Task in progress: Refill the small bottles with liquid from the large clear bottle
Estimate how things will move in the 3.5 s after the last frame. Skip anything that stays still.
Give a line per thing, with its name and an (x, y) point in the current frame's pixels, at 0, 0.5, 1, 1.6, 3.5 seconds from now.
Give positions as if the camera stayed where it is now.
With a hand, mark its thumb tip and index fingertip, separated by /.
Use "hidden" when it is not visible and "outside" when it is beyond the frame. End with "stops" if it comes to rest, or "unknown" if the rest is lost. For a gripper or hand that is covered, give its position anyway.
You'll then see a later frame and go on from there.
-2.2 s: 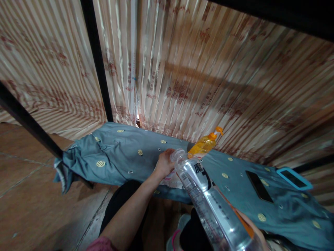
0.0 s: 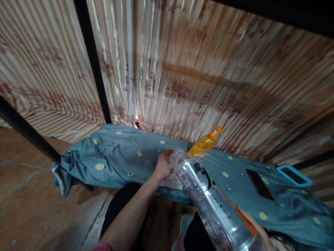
right hand: (237, 209)/(231, 195) (239, 208)/(233, 208) (238, 206)/(233, 207) unknown

